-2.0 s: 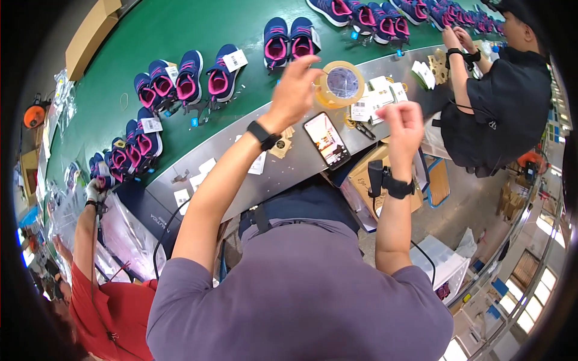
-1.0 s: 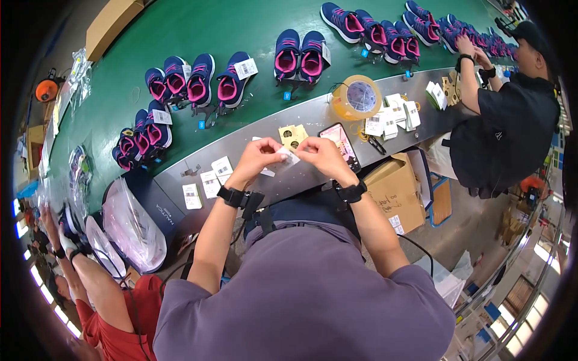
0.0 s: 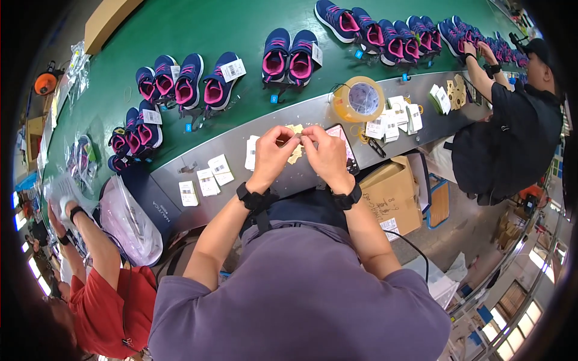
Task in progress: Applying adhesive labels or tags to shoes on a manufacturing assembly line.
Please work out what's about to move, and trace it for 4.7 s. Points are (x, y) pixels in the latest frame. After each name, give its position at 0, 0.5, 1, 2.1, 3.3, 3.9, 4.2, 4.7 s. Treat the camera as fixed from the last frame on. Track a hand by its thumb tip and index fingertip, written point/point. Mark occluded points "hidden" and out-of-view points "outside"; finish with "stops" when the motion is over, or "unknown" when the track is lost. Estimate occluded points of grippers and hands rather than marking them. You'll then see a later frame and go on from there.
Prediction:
navy and pink sneaker pair: (345, 23) (345, 23) (345, 23) (341, 33) (295, 35) (281, 40) stops
barcode and tan hang tag set: (296, 138) (313, 128) (317, 103) (426, 125) hidden (315, 31) (312, 33) (310, 37)
left hand: (297, 139)/(293, 135) (310, 129)/(307, 126) (328, 131)/(334, 126) (365, 60)/(360, 51) (307, 28)/(306, 28) (303, 18)/(307, 18) (307, 23)/(307, 18) (306, 25)/(301, 19)
right hand: (305, 136)/(307, 129) (321, 127)/(322, 114) (341, 119)/(341, 114) (432, 110)/(429, 106) (312, 26)/(312, 26) (317, 15)/(314, 14) (316, 17)/(315, 15) (310, 21)/(309, 19)

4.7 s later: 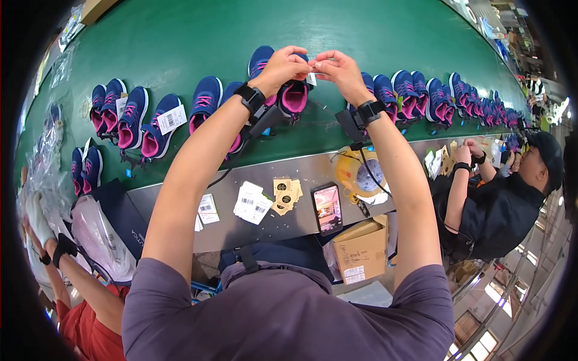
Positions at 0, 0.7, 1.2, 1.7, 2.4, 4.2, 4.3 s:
barcode and tan hang tag set: (311, 78) (147, 94) stops
barcode and tan hang tag set: hidden hidden (257, 190) (259, 185) (295, 193) outside outside
left hand: (311, 66)/(306, 53) (290, 93)/(283, 84) (256, 196)/(244, 194) (257, 187)/(245, 182) (293, 187)/(292, 183) unknown
right hand: (318, 61)/(316, 57) (304, 120)/(307, 111) (297, 199)/(306, 191) (307, 196)/(308, 193) (339, 191)/(336, 188) outside unknown

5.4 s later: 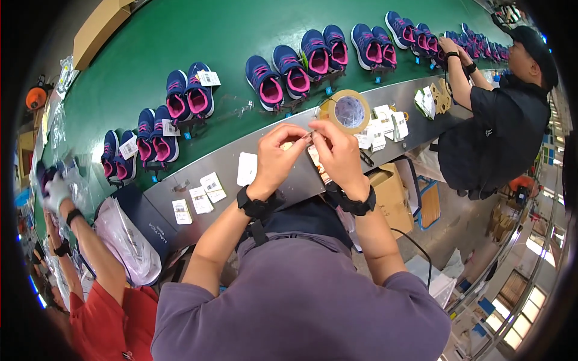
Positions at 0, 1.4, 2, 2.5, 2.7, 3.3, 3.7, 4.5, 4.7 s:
barcode and tan hang tag set: (309, 137) hidden (337, 44) (332, 41) (330, 40) (323, 36) (317, 38) (306, 46) (306, 46)
left hand: (306, 138)/(305, 132) (290, 22)/(289, 20) (321, 14)/(323, 13) (332, 5)/(332, 6) (332, 4)/(332, 5) outside/(326, 0) (310, 6)/(307, 4) (269, 52)/(265, 51) (264, 111)/(254, 117)
right hand: (318, 135)/(319, 124) (352, 33)/(344, 30) (330, 14)/(330, 13) (336, 7)/(334, 7) (336, 4)/(335, 3) outside (314, 2)/(312, 1) (295, 50)/(295, 46) (287, 120)/(289, 116)

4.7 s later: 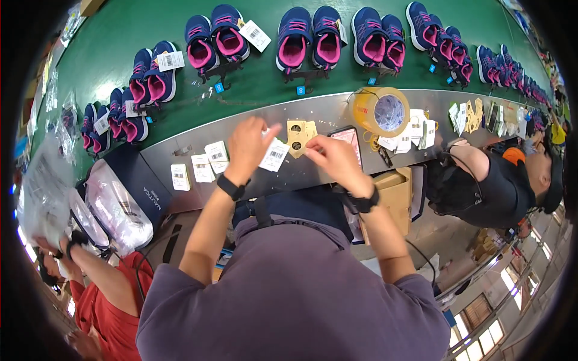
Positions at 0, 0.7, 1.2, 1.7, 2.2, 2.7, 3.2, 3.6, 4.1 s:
barcode and tan hang tag set: hidden (309, 169) (359, 152) (471, 154) (482, 149) (495, 147) (512, 123) (514, 134) hidden
left hand: (276, 126)/(262, 131) (305, 165)/(303, 162) (358, 147)/(357, 132) (457, 154)/(461, 150) (482, 140)/(480, 131) (497, 141)/(494, 136) (511, 144)/(516, 140) (485, 64)/(489, 57) (467, 61)/(465, 51)
right hand: (308, 150)/(311, 143) (334, 160)/(329, 158) (439, 146)/(440, 142) (484, 152)/(484, 153) (498, 156)/(498, 148) (502, 147)/(509, 136) (513, 138)/(512, 134) (520, 137)/(519, 133) (506, 89)/(503, 81)

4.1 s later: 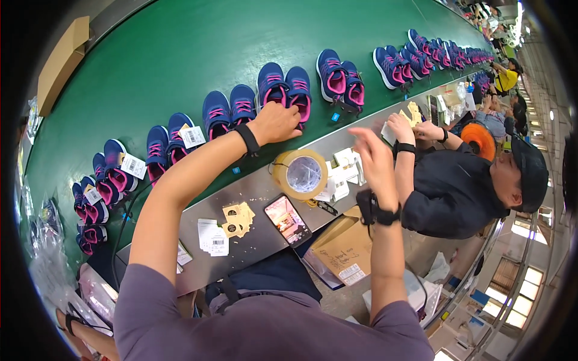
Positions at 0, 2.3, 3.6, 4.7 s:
navy and pink sneaker pair: (284, 93) (208, 121) stops
left hand: (298, 128)/(291, 116) (273, 92)/(271, 83) (272, 233)/(275, 233) (253, 239)/(256, 237)
right hand: (358, 143)/(350, 133) (275, 89)/(277, 84) (292, 235)/(295, 236) (266, 220)/(267, 218)

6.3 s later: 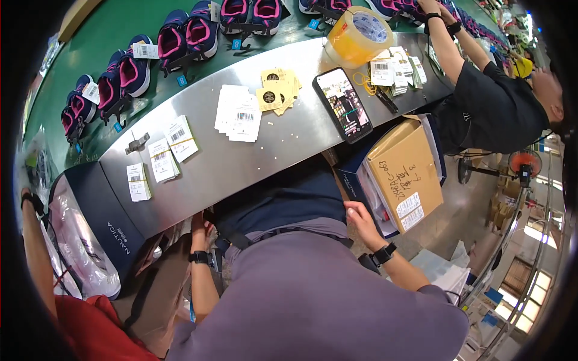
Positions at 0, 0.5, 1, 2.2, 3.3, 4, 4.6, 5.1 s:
barcode and tan hang tag set: (245, 121) (245, 121) (245, 121) (245, 121) (245, 121) (259, 109) (302, 79) (328, 65)
left hand: (202, 212)/(205, 213) (191, 191)/(188, 190) (184, 148)/(184, 150) (298, 93)/(290, 92) (310, 46)/(297, 49) (246, 41)/(232, 42) outside outside
right hand: (350, 212)/(345, 207) (310, 164)/(309, 169) (309, 83)/(310, 91) (357, 66)/(355, 66) (358, 48)/(357, 51) (282, 33)/(281, 24) outside outside

